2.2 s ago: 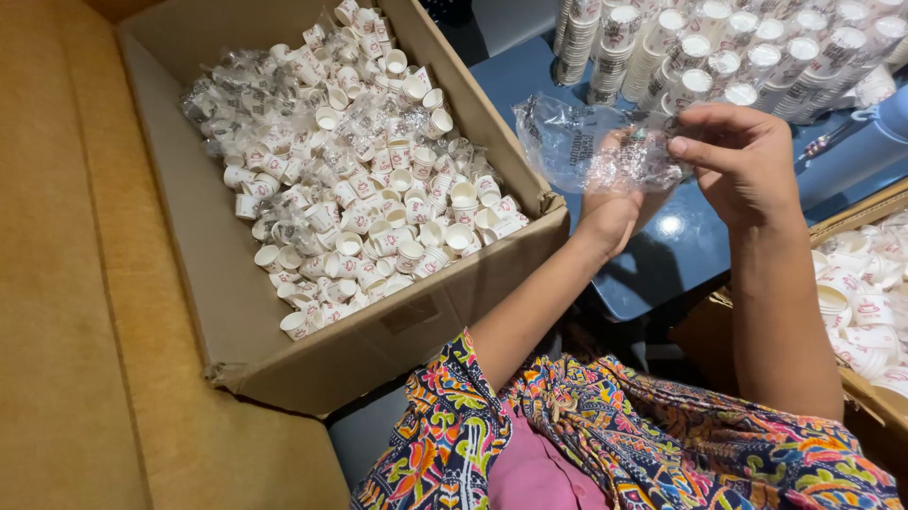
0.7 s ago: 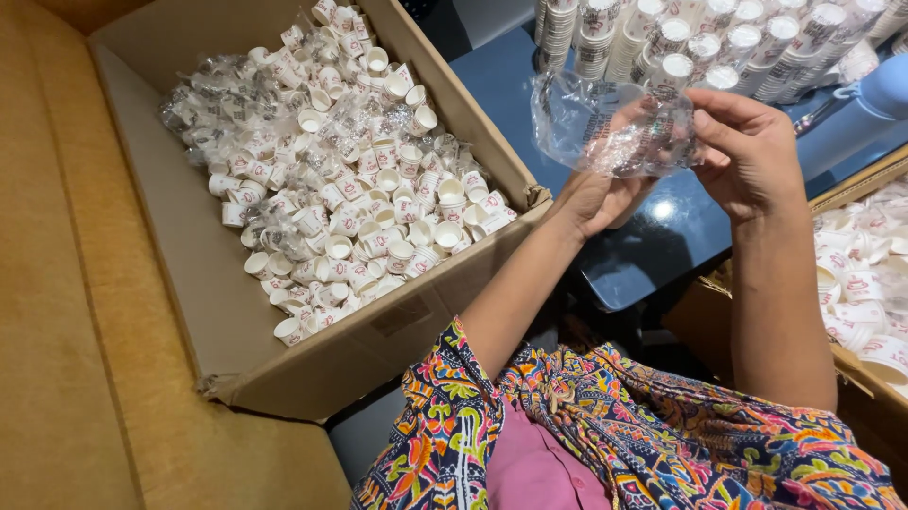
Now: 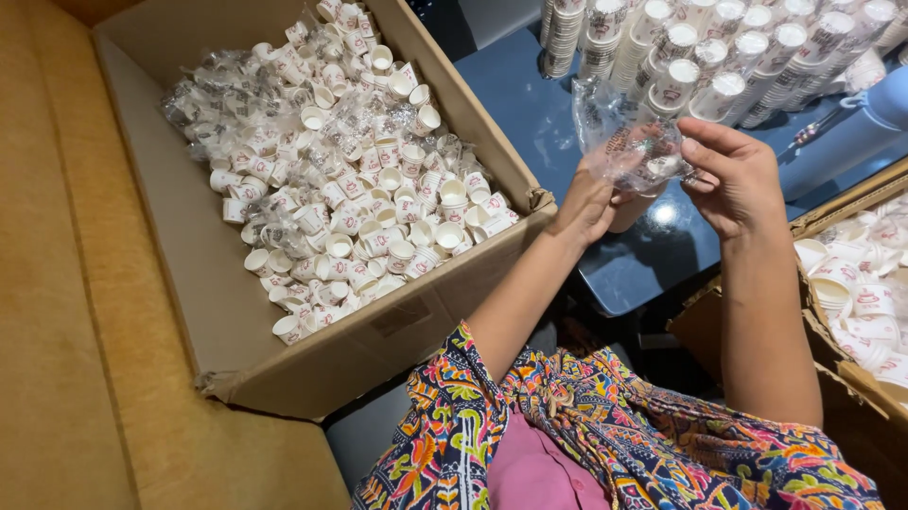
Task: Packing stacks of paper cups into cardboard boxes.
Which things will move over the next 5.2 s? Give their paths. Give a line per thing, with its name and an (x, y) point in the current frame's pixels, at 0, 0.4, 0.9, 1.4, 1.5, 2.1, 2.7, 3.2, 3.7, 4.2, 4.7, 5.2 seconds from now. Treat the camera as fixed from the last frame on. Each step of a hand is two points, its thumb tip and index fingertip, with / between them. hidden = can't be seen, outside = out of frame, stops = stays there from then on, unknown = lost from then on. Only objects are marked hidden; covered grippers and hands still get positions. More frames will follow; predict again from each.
clear plastic sleeve: (631, 142) (620, 148) (730, 110) (619, 126) (606, 162) (652, 131) (630, 105) (649, 134) (621, 177) (599, 185) (637, 237) (638, 235)
stack of white paper cups: (631, 207) (631, 207) (631, 207) (631, 207) (631, 207) (631, 207) (631, 207) (631, 207) (656, 173) (626, 180) (661, 237) (658, 237)
left hand: (638, 152)/(644, 125) (614, 155)/(641, 131) (652, 180)/(661, 121) (631, 167)/(634, 152) (638, 169)/(643, 147) (620, 134)/(629, 139) (602, 143)/(595, 149) (601, 174)/(594, 182) (596, 202)/(591, 199) (606, 211)/(602, 210) (620, 185)/(609, 189) (637, 192)/(649, 184)
right hand: (687, 146)/(685, 126) (682, 148)/(680, 126) (684, 151)/(683, 123) (686, 148)/(693, 114) (685, 152)/(691, 118) (677, 150)/(686, 121) (664, 146)/(660, 126) (647, 181)/(646, 174) (645, 193)/(648, 187) (644, 191)/(635, 186) (654, 187)/(648, 177) (697, 164)/(688, 162)

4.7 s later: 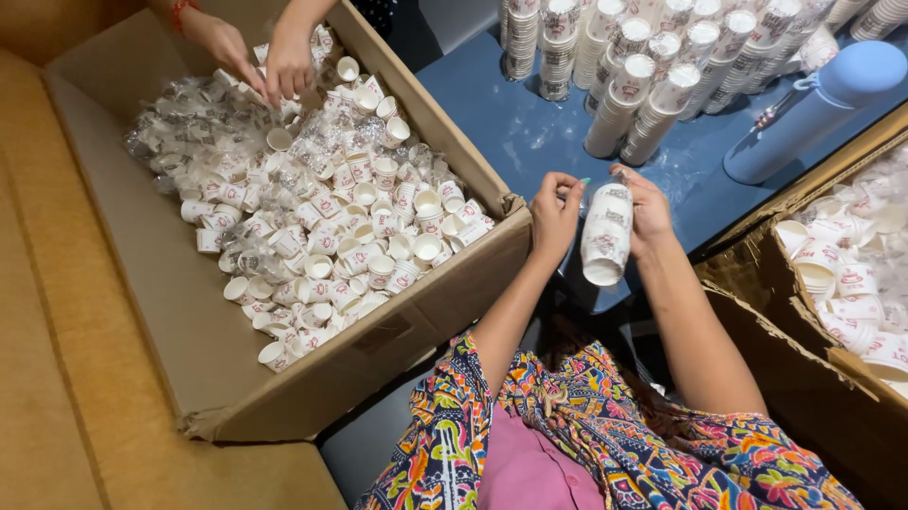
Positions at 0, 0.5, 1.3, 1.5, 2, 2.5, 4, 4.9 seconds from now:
clear plastic sleeve: (607, 229) (607, 228) (611, 241) (606, 244) (604, 201) (711, 131) (518, 142) (518, 142)
stack of white paper cups: (607, 235) (604, 233) (611, 247) (606, 250) (605, 203) (711, 131) (518, 142) (518, 142)
left hand: (582, 181)/(573, 185) (599, 186)/(611, 177) (600, 179)/(599, 182) (599, 178)/(601, 174) (562, 183)/(560, 182) (608, 162)/(613, 156) (346, 210)/(345, 205) (306, 192)/(297, 187)
right hand: (617, 179)/(610, 170) (653, 154)/(645, 153) (619, 169)/(614, 177) (615, 169)/(621, 167) (588, 223)/(595, 184) (663, 149)/(705, 137) (388, 202)/(389, 199) (356, 163)/(353, 145)

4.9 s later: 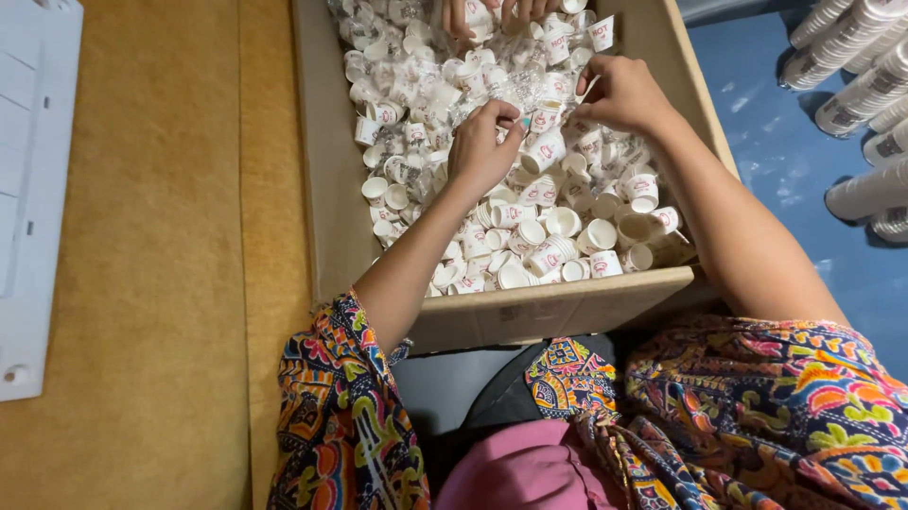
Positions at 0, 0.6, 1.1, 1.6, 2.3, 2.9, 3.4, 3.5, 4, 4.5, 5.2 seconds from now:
stack of white paper cups: hidden (523, 124) (506, 112) (538, 124) (514, 99) (533, 114) (532, 117) (530, 121) (530, 120) (484, 99) (512, 108)
left hand: (520, 125)/(513, 115) (513, 118)/(514, 122) (492, 107)/(496, 108) (536, 129)/(536, 127) (502, 93)/(476, 95) (526, 117)/(520, 101) (528, 118)/(519, 100) (524, 115)/(516, 102) (539, 119)/(541, 125) (490, 97)/(488, 95) (512, 98)/(516, 101)
right hand: (579, 116)/(586, 95) (551, 123)/(550, 110) (551, 140)/(550, 140) (538, 87)/(531, 79) (526, 124)/(521, 110) (554, 108)/(570, 107) (561, 89)/(575, 80) (557, 104)/(560, 88) (565, 106)/(547, 77) (503, 235)/(499, 224) (568, 69)/(578, 59)

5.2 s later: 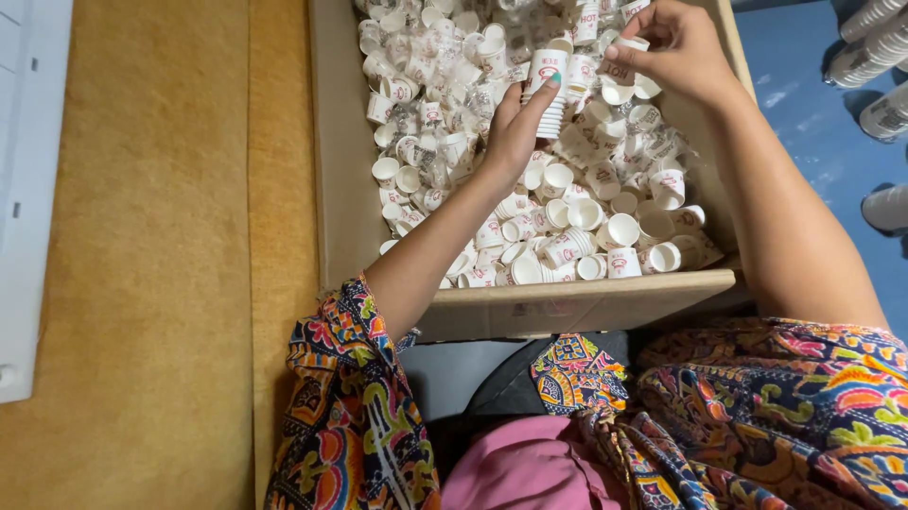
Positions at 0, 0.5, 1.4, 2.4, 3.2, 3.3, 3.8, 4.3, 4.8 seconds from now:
stack of white paper cups: (548, 92) (556, 107) (565, 118) (572, 99) (560, 115) (561, 118) (558, 125) (561, 111) (574, 128)
left hand: (550, 82)/(553, 85) (562, 92)/(562, 94) (569, 105)/(574, 109) (563, 82)/(572, 104) (558, 93)/(566, 115) (556, 94)/(566, 114) (561, 105)/(564, 120) (561, 88)/(567, 106) (583, 111)/(583, 127)
right hand: (612, 53)/(624, 43) (582, 68)/(576, 70) (612, 55)/(604, 30) (604, 142)/(595, 130) (625, 31)/(618, 30) (603, 43)/(601, 22) (577, 89)/(565, 90) (596, 174)/(587, 135) (629, 105)/(611, 78)

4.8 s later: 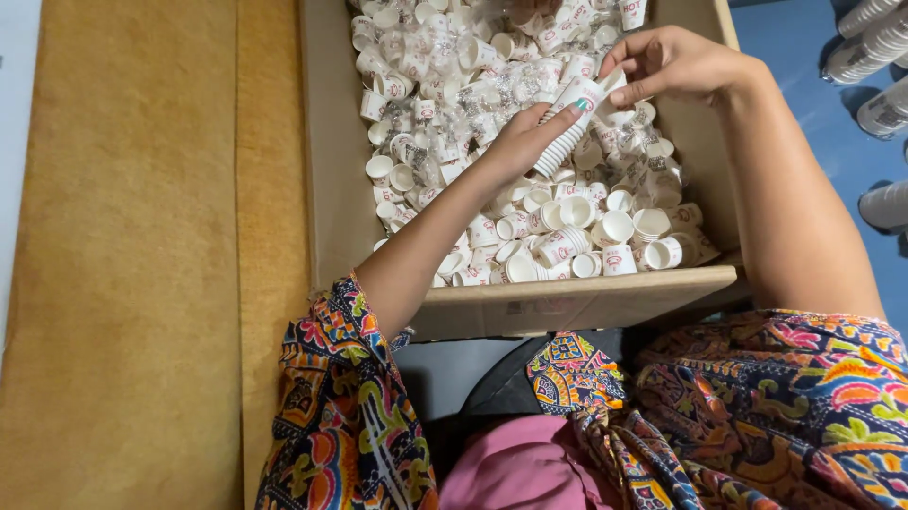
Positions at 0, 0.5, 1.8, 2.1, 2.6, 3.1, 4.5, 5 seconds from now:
left hand: (574, 111)/(575, 127) (575, 117)/(563, 131) (556, 98)/(560, 110) (555, 104)/(561, 113) (557, 106)/(556, 112) stops
right hand: (619, 105)/(602, 79) (587, 117)/(573, 95) (640, 4)/(591, 27) (639, 6)/(598, 20) (604, 35)/(580, 52) (578, 86)/(561, 91) (591, 101)/(580, 52) (571, 200)/(555, 177)

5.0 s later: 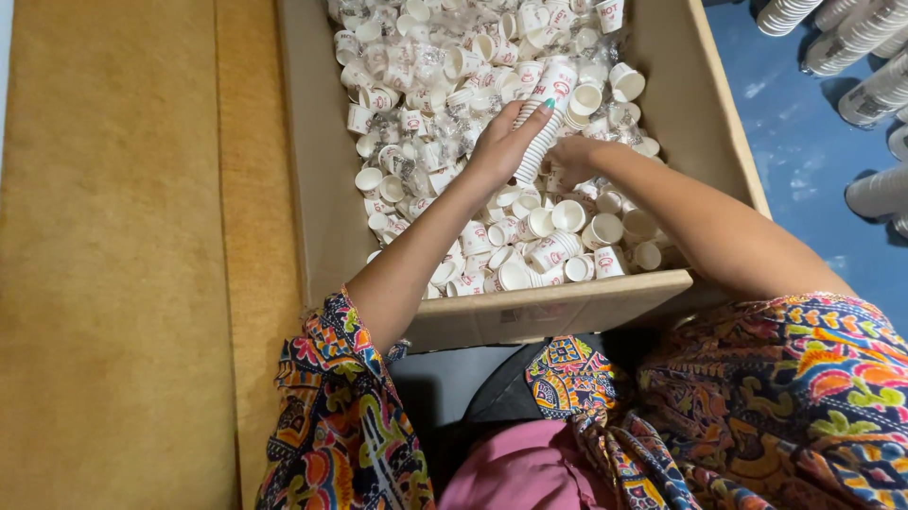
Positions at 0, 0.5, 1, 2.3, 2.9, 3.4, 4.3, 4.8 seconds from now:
stack of white paper cups: (542, 123) (541, 117) (541, 118) (551, 116) (546, 107) (548, 108) (542, 119) (546, 105)
left hand: (546, 107)/(542, 107) (546, 104)/(545, 105) (546, 103)/(545, 101) (553, 101)/(553, 90) (545, 95)/(541, 81) (544, 97)/(544, 83) (538, 102)/(538, 89) (541, 98)/(533, 66)
right hand: (567, 193)/(549, 169) (575, 105)/(564, 59) (561, 54)/(537, 75) (581, 36)/(571, 7) (553, 187)/(555, 154) (551, 166)/(551, 137) (606, 43)/(599, 41) (602, 121)/(597, 98)

